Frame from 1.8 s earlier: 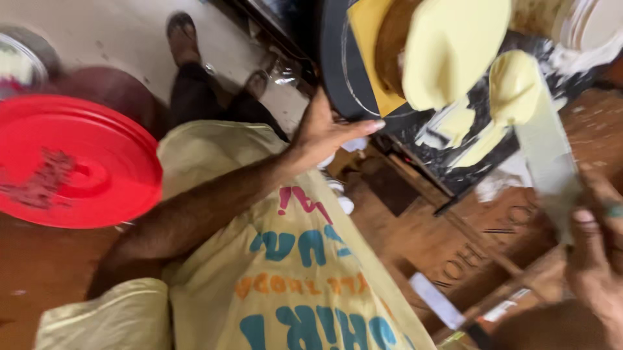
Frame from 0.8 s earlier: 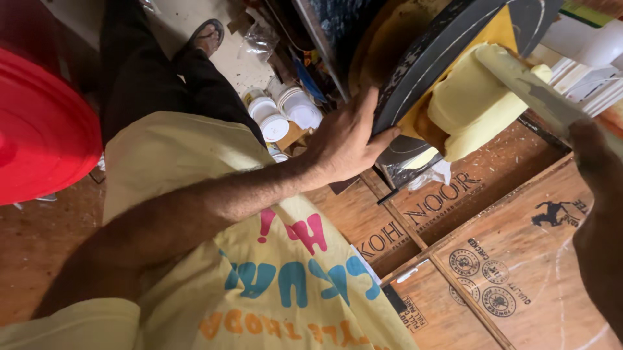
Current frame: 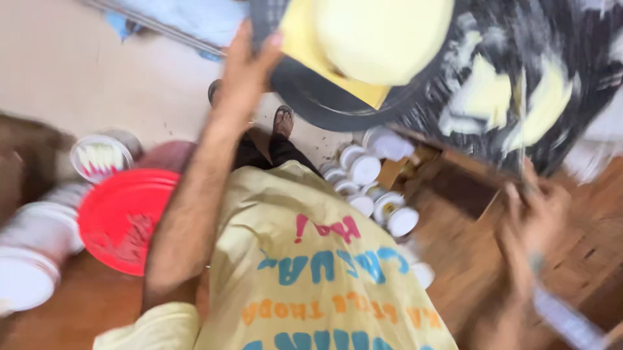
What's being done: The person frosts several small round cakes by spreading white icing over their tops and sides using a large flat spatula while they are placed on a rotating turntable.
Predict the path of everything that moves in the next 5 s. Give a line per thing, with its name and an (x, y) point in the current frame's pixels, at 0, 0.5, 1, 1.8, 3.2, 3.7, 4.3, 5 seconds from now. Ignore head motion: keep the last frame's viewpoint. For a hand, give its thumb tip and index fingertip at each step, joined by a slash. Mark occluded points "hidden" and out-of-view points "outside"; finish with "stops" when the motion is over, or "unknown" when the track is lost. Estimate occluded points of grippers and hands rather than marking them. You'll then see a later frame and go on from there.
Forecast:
round black turntable: (350, 44) outside (289, 30) (460, 46) (384, 62) outside (321, 39) (442, 69)
frosted round cake on gold board: (380, 31) outside (283, 18) (493, 58) (423, 51) outside (320, 29) (483, 85)
large flat icing spatula: (523, 136) (477, 124) (453, 128) (539, 55) (534, 159) (514, 121) (481, 129) (508, 104)
left hand: (278, 35)/(256, 9) (259, 20)/(252, 4) (241, 8)/(224, 1) (397, 140)/(380, 118) (346, 75)/(293, 54) (304, 48)/(267, 26) (301, 60)/(252, 40) (394, 163)/(380, 142)
right hand: (513, 195)/(528, 177) (463, 152)/(472, 138) (450, 160)/(452, 148) outside/(599, 64) (540, 202)/(546, 188) (488, 146)/(493, 137) (473, 164)/(481, 147) outside/(597, 118)

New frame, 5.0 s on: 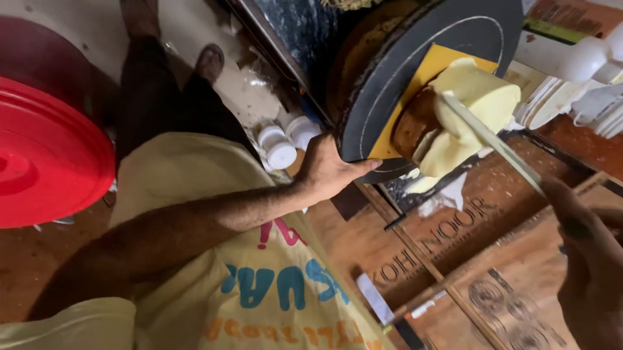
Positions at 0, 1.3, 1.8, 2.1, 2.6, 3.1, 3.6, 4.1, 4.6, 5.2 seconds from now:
round black turntable: (428, 87) (411, 79) (334, 8) outside outside (347, 26) (352, 2) outside (381, 74) (432, 91)
frosted round cake on gold board: (460, 117) (450, 85) outside outside outside (352, 24) outside outside (424, 80) (454, 110)
large flat icing spatula: (498, 146) (475, 230) (406, 171) (438, 197) (403, 149) (417, 177) (383, 153) (409, 162) (480, 227) (493, 105)
left hand: (375, 163)/(367, 137) (374, 81)/(344, 5) (293, 7)/outside outside (308, 72)/(281, 36) (335, 82)/(319, 48) (335, 91)/(312, 42) (301, 54)/outside (354, 111)/(324, 74) (382, 150)/(374, 124)
right hand: (583, 218)/(562, 182) (485, 277)/(494, 245) (371, 209)/(384, 196) (414, 213)/(429, 208) (389, 172)/(394, 168) (389, 193)/(402, 182) (365, 177)/(362, 176) (390, 198)/(397, 188) (464, 260)/(475, 237) (541, 164)/(518, 134)

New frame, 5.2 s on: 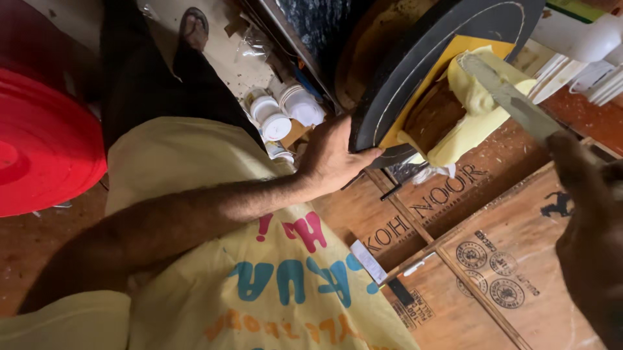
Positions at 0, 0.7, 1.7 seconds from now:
round black turntable: (443, 78) (445, 84) (429, 91)
frosted round cake on gold board: (467, 107) (467, 115) (484, 97)
large flat icing spatula: (526, 112) (470, 163) (440, 232)
left hand: (379, 150)/(372, 118) (379, 142)/(365, 114) (434, 80)/(421, 28)
right hand: (574, 194)/(551, 153) (532, 209)/(512, 173) (476, 285)/(483, 264)

